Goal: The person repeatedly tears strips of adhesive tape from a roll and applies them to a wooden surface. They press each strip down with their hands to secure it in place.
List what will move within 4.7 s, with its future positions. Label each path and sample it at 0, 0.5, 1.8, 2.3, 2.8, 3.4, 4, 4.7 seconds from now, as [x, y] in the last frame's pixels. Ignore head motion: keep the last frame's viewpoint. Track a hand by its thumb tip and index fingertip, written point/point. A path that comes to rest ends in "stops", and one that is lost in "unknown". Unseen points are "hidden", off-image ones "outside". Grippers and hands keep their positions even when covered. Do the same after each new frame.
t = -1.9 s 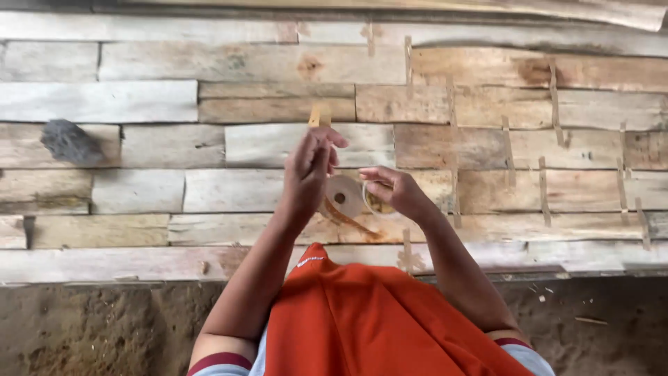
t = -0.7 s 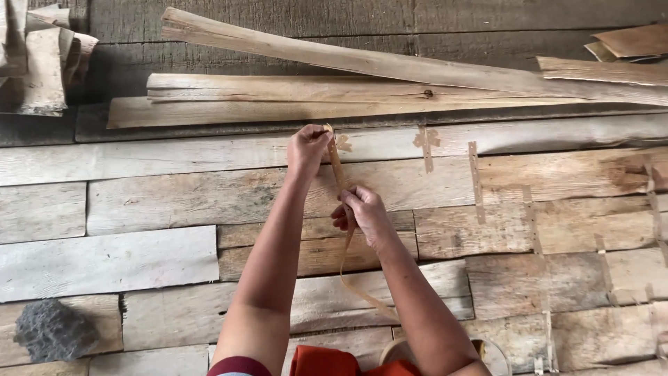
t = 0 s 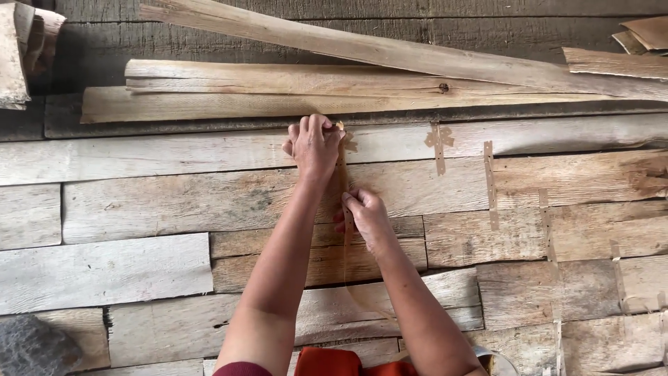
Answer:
brown paper tape strip: hidden hidden hidden [385, 161] [369, 133] [352, 142] [368, 131] [363, 171]
left hand: [340, 134]/[327, 129] [337, 148]/[343, 134] [345, 180]/[342, 139] [343, 180]/[340, 134] [346, 183]/[330, 126] [342, 176]/[337, 131] [347, 174]/[339, 131] [327, 155]/[330, 132]
right hand: [344, 193]/[341, 198] [342, 195]/[338, 201] [337, 196]/[333, 208] [358, 156]/[387, 152] [332, 126]/[370, 118] [353, 138]/[349, 137] [338, 138]/[366, 117] [334, 174]/[363, 157]

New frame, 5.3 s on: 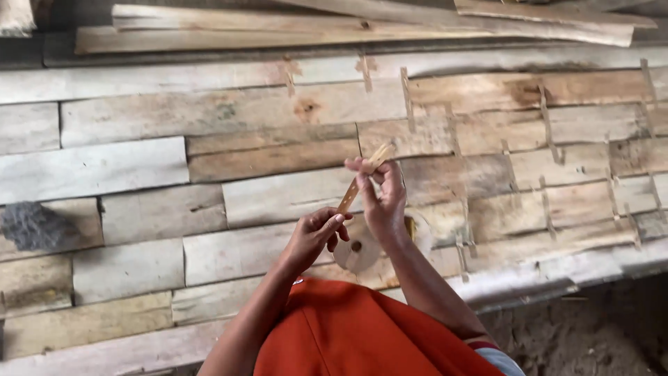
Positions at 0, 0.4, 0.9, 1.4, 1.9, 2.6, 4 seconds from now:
brown paper tape strip: [359, 182] [407, 222] [410, 224] [403, 242] [395, 204] [361, 154] [356, 143]
left hand: [342, 216]/[348, 219] [381, 261]/[387, 271] [391, 258]/[397, 269] [404, 260]/[411, 273] [411, 239]/[419, 236] [354, 128]/[346, 123] [353, 123]/[358, 116]
right hand: [356, 173]/[359, 166] [422, 198]/[428, 194] [441, 220]/[439, 203] [403, 260]/[384, 238] [412, 207]/[393, 194] [370, 183]/[369, 178] [359, 163]/[357, 169]

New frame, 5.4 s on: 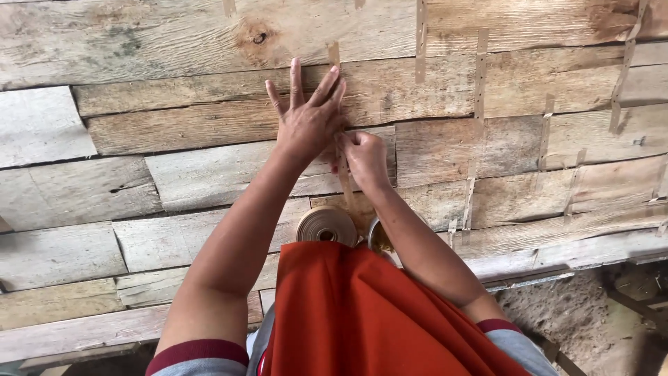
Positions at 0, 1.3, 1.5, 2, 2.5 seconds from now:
loose end of brown paper tape: hidden [334, 181] [385, 97] [431, 69] [423, 62]
left hand: [348, 120]/[343, 79] [309, 129]/[347, 80] [348, 143]/[333, 68] [349, 143]/[336, 68] [349, 142]/[332, 64]
right hand: [336, 136]/[335, 148] [332, 137]/[331, 145] [381, 61]/[419, 39] [335, 61]/[373, 38] [324, 52]/[371, 15]

